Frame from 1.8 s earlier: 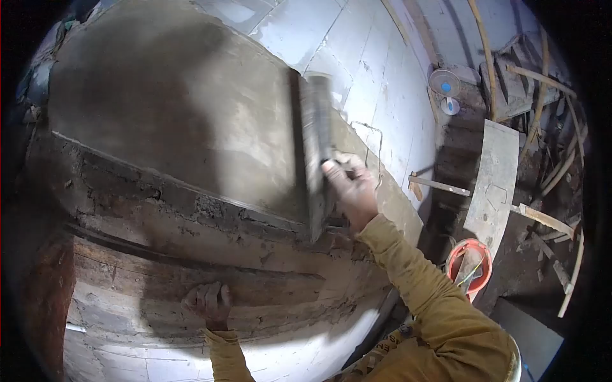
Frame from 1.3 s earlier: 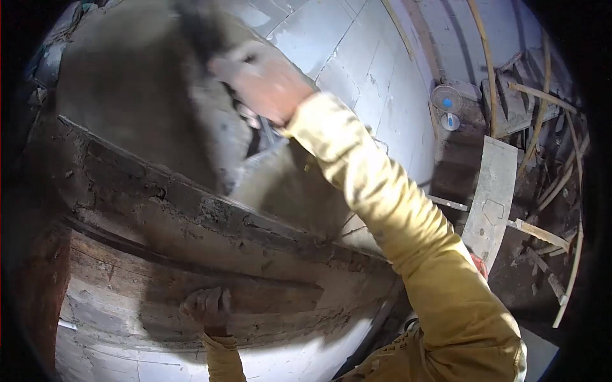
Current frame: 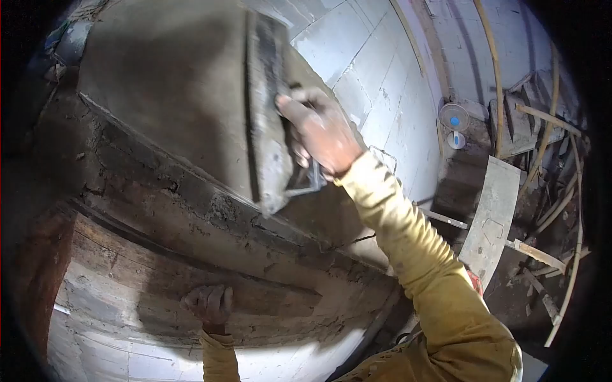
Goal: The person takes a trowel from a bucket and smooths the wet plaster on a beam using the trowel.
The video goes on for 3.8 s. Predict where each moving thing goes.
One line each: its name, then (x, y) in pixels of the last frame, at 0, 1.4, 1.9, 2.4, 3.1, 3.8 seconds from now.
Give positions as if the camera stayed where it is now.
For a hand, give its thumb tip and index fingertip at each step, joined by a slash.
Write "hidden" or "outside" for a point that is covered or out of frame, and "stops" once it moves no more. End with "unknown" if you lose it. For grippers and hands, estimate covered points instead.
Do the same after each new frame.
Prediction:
rectangular steel finishing trowel: (272, 115) (329, 171) (291, 198) (296, 189) (209, 210) (313, 226)
right hand: (283, 102)/(289, 107) (338, 168)/(338, 171) (282, 208)/(281, 177) (317, 221)/(320, 201) (231, 213)/(230, 187) (325, 215)/(325, 201)

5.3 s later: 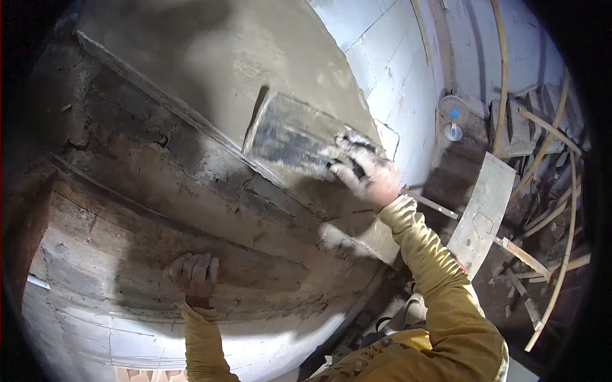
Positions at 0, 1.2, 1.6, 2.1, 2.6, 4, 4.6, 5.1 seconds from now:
rectangular steel finishing trowel: (311, 141) (307, 110) (240, 56) (330, 77) (347, 155) (308, 191) (308, 21) (249, 80)
left hand: (214, 257)/(208, 257) (213, 264)/(208, 265) (217, 271)/(211, 269) (217, 271)/(211, 272) (216, 273)/(211, 275) (211, 280)/(207, 281) (220, 282)/(213, 277) (220, 280)/(213, 277)
right hand: (333, 171)/(336, 146) (333, 157)/(346, 127) (270, 75)/(285, 48) (338, 67)/(352, 66) (357, 147)/(355, 150) (311, 208)/(324, 196) (294, 8)/(320, 6) (266, 117)/(282, 90)

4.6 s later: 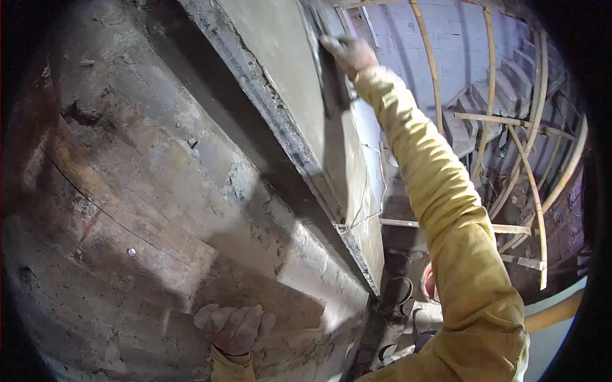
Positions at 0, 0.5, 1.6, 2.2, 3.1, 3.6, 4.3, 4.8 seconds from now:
rectangular steel finishing trowel: (323, 53) (302, 84) (280, 20) (353, 122) (411, 255) (414, 330) (376, 252) (352, 199)
left hand: (265, 316)/(254, 312) (264, 314)/(256, 312) (269, 314)/(258, 316) (266, 318)/(249, 324) (263, 313)/(247, 323) (265, 303)/(251, 308) (247, 306)/(234, 300) (350, 241)/(337, 229)
right hand: (320, 39)/(330, 42) (323, 112)/(325, 95) (263, 8)/outside (350, 108)/(352, 108) (410, 265)/(407, 257) (413, 326)/(417, 324) (383, 263)/(383, 254) (362, 218)/(361, 207)

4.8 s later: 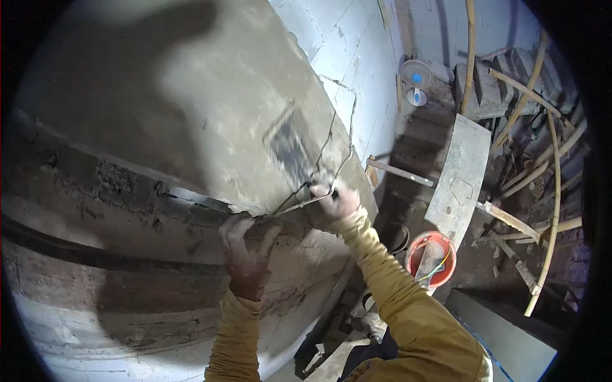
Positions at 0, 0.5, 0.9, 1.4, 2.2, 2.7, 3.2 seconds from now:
rectangular steel finishing trowel: (301, 162) (307, 182) (316, 186) (331, 187) (321, 227) (334, 224) (347, 210)
thin bent wire: (335, 181) (318, 173) (308, 171) (294, 155) (276, 147) (276, 156) (294, 167)
left hand: (275, 232)/(250, 219) (261, 219)/(255, 220) (260, 219)/(251, 218) (249, 219)/(242, 223) (248, 220)/(234, 217) (245, 219)/(233, 220) (246, 215)/(244, 224)
right hand: (311, 192)/(315, 175) (316, 203)/(317, 191) (322, 204)/(325, 192) (336, 194)/(335, 191) (325, 236)/(328, 232) (339, 223)/(337, 227) (351, 209)/(350, 214)

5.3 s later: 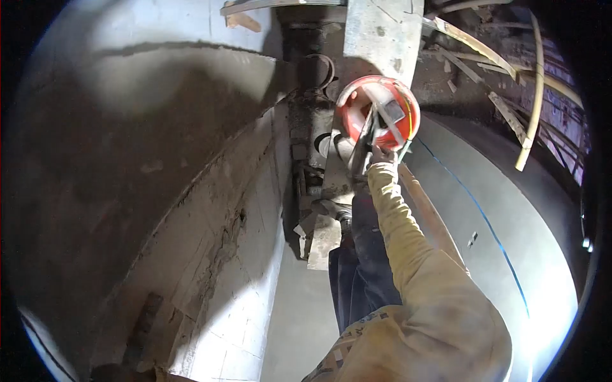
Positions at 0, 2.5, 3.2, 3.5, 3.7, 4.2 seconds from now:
rectangular steel finishing trowel: (363, 148) hidden (210, 143) (195, 209) (189, 167) (257, 105)

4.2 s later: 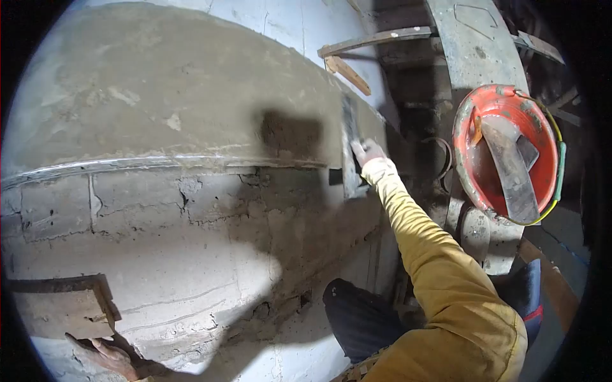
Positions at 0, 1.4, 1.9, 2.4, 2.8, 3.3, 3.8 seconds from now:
rectangular steel finishing trowel: (351, 146) (59, 134) (347, 142) (102, 154) (146, 143) (244, 132) (218, 86)
right hand: (350, 143)/(360, 150) (66, 133)/(92, 103) (344, 134)/(350, 147) (108, 149)/(133, 136) (169, 156)/(192, 127) (269, 151)/(281, 129) (209, 78)/(236, 61)

